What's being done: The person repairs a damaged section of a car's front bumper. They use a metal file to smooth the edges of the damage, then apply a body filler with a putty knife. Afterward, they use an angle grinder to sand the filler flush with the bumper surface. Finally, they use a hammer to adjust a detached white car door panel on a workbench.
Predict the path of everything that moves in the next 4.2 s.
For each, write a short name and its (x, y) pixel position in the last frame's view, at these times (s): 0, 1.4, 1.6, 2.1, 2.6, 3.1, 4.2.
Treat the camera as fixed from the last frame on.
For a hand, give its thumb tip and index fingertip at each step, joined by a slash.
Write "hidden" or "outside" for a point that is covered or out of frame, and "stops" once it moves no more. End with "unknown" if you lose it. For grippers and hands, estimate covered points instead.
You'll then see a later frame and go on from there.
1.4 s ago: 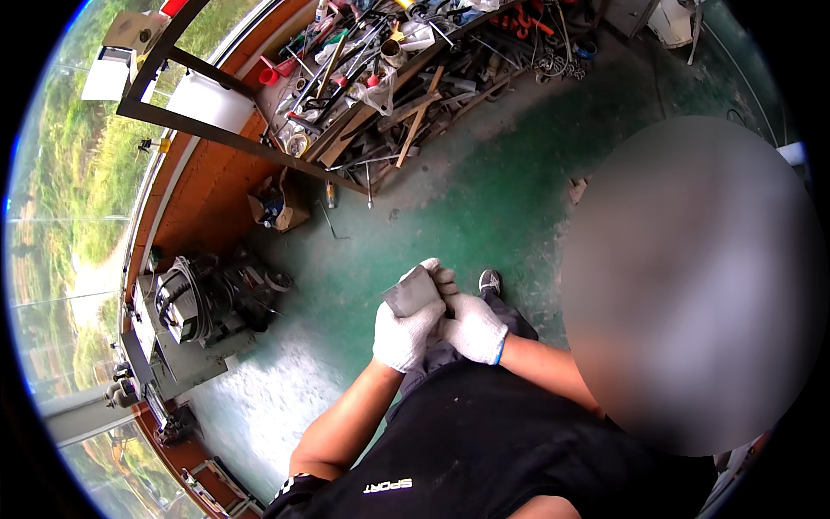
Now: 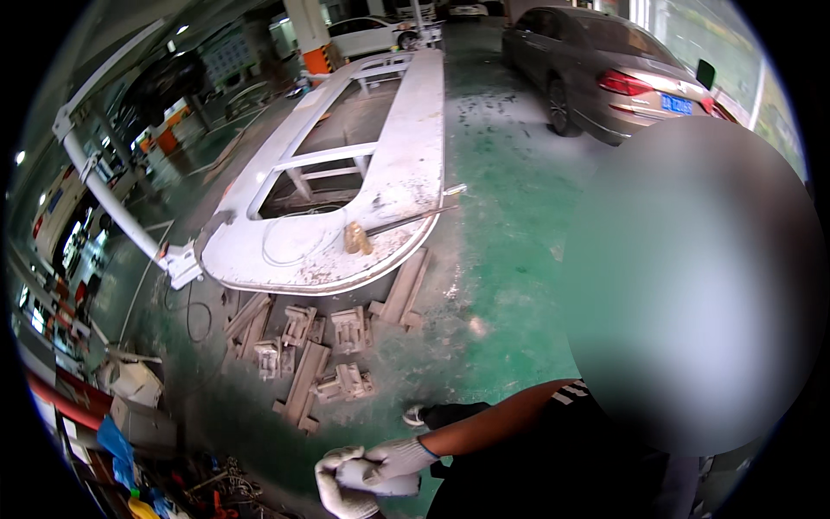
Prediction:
small white sheet-metal piece: (379, 477) hidden hidden hidden hidden hidden (507, 481)
left hand: (328, 478)/(341, 460) (504, 463)/(495, 463) (506, 465)/(494, 462) (518, 472)/(503, 468) (548, 474)/(544, 477) (522, 479)/(504, 479) (531, 488)/(477, 492)
right hand: (367, 484)/(365, 473) (491, 480)/(489, 485) (486, 468)/(478, 470) (476, 474)/(452, 477) (526, 479)/(502, 483) (489, 475)/(484, 474) (464, 468)/(474, 488)

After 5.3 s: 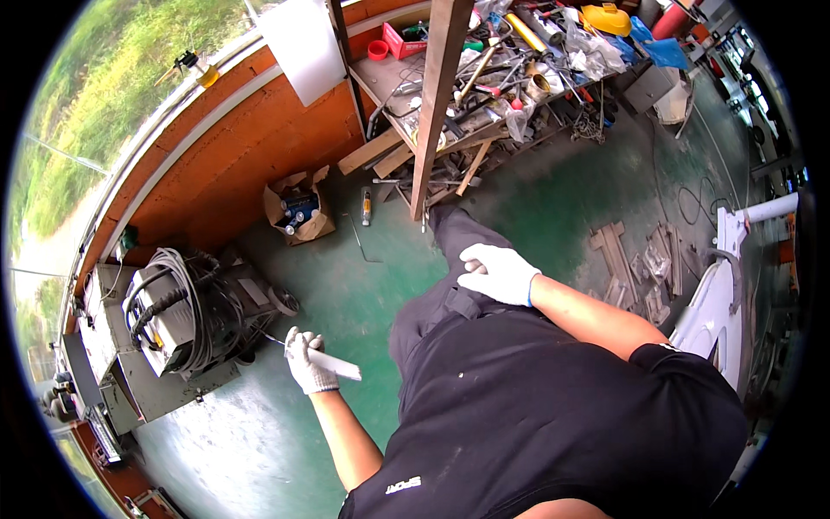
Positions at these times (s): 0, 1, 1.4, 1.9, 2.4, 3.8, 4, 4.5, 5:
small white sheet-metal piece: (333, 365) hidden hidden (645, 304) (670, 295) (663, 313) hidden hidden hidden
left hand: (299, 333)/(294, 328) (479, 265)/(461, 225) (570, 317)/(545, 266) (671, 320)/(667, 283) (679, 316)/(669, 281) (674, 318)/(663, 308) (678, 325)/(667, 309) (674, 326)/(671, 314) (657, 335)/(646, 324)
right hand: (462, 283)/(466, 260) (450, 270)/(430, 226) (528, 310)/(481, 247) (635, 324)/(632, 283) (663, 304)/(673, 263) (660, 312)/(664, 294) (664, 316)/(662, 293) (654, 319)/(656, 302) (650, 326)/(646, 299)

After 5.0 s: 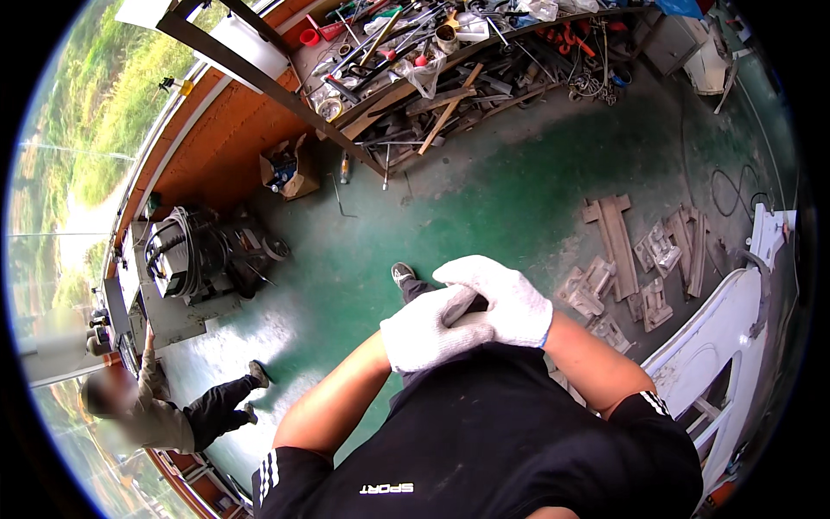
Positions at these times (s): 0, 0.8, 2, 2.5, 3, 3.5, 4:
small white sheet-metal piece: hidden hidden (317, 246) (330, 410) (348, 472) outside outside
left hand: (480, 333)/(477, 313) (469, 290)/(474, 257) (299, 256)/(319, 232) (327, 431)/(308, 387) (354, 476)/(334, 464) outside outside
right hand: (459, 315)/(443, 274) (451, 285)/(452, 232) (337, 270)/(335, 256) (349, 404)/(348, 397) (373, 475)/(358, 465) outside outside

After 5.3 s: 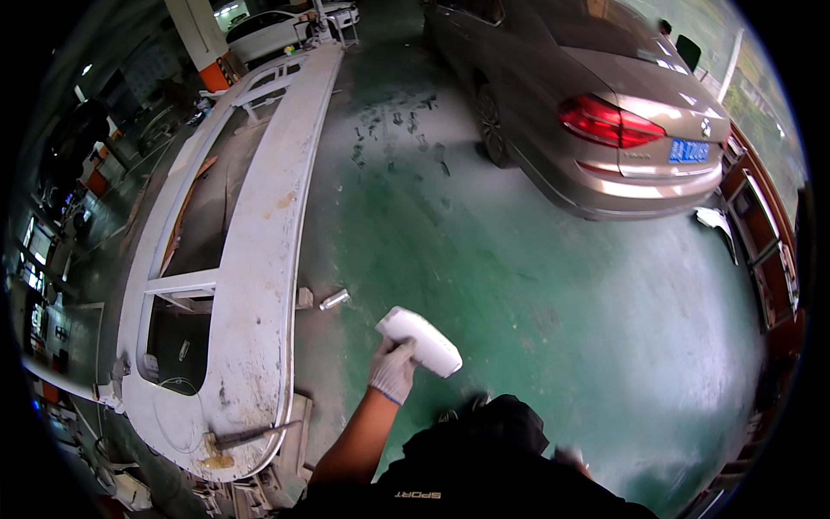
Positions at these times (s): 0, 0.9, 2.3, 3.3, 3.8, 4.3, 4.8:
small white sheet-metal piece: (420, 341) (339, 200) hidden hidden (354, 42) (359, 40) (364, 38)
left hand: (413, 340)/(408, 321) (337, 186)/(346, 190) (345, 115)/(343, 122) (362, 70)/(360, 77) (358, 39)/(357, 44) (363, 49)/(363, 52) (365, 38)/(365, 39)
right hand: (548, 454)/(551, 450) (462, 150)/(462, 156) (418, 96)/(422, 101) (419, 41)/(418, 41) (421, 69)/(424, 72) (413, 35)/(414, 36) (412, 32)/(414, 34)

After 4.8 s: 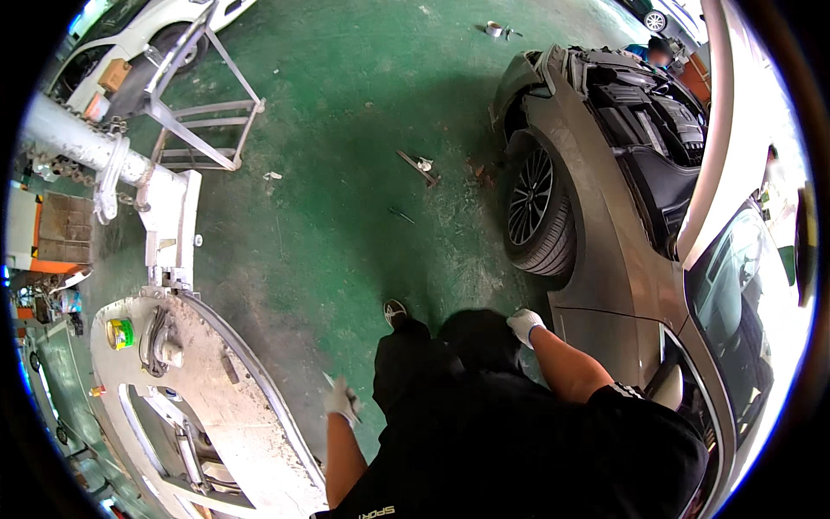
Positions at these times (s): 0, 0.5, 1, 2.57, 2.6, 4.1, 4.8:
small white sheet-metal piece: (338, 394) (339, 427) hidden (404, 470) (398, 474) (282, 457) (280, 459)
metal hammer: (416, 167) (416, 167) (412, 164) (329, 391) (334, 392) (277, 454) (275, 441)
left hand: (337, 377)/(343, 387) (324, 403)/(333, 412) (372, 381)/(384, 398) (393, 462)/(400, 466) (384, 464)/(388, 473) (286, 461)/(279, 465) (285, 462)/(279, 467)
right hand: (506, 318)/(508, 320) (480, 249)/(482, 251) (430, 188)/(437, 187) (337, 383)/(339, 379) (341, 383)/(343, 379) (285, 451)/(295, 446) (280, 440)/(291, 436)

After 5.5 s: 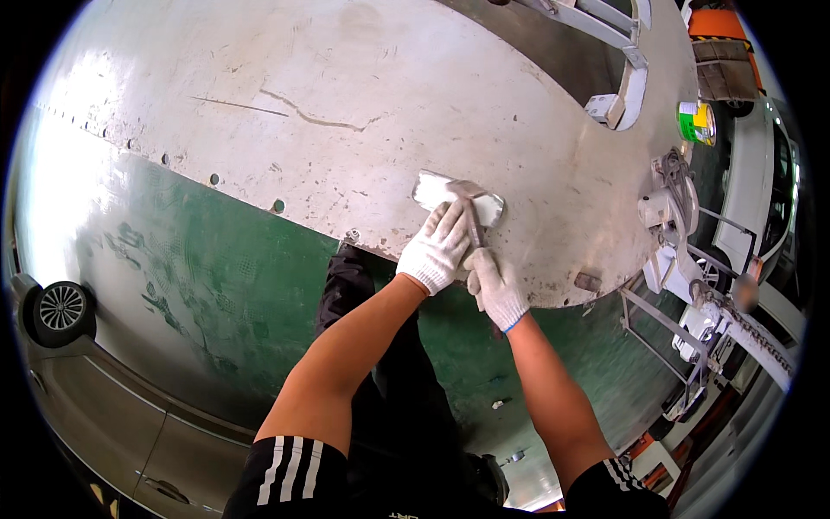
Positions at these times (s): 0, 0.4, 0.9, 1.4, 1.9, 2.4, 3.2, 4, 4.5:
small white sheet-metal piece: (456, 199) (461, 200) (459, 201) (448, 200) (454, 199) (456, 203) (480, 266) (492, 281) (493, 285)
metal hammer: (476, 234) (466, 226) (455, 231) (444, 224) (480, 245) (470, 333) (418, 361) (478, 290) (478, 295)
left hand: (465, 252)/(473, 218) (467, 252)/(475, 217) (467, 257)/(475, 219) (457, 254)/(467, 218) (454, 244)/(464, 210) (443, 225)/(462, 182) (485, 260)/(523, 246) (516, 288)/(529, 284) (522, 290)/(540, 284)
right hand: (480, 248)/(470, 266) (464, 242)/(461, 259) (461, 246)/(461, 263) (454, 247)/(450, 255) (478, 266)/(462, 275) (469, 339)/(448, 344) (417, 363)/(402, 357) (488, 288)/(474, 274) (490, 291)/(479, 281)

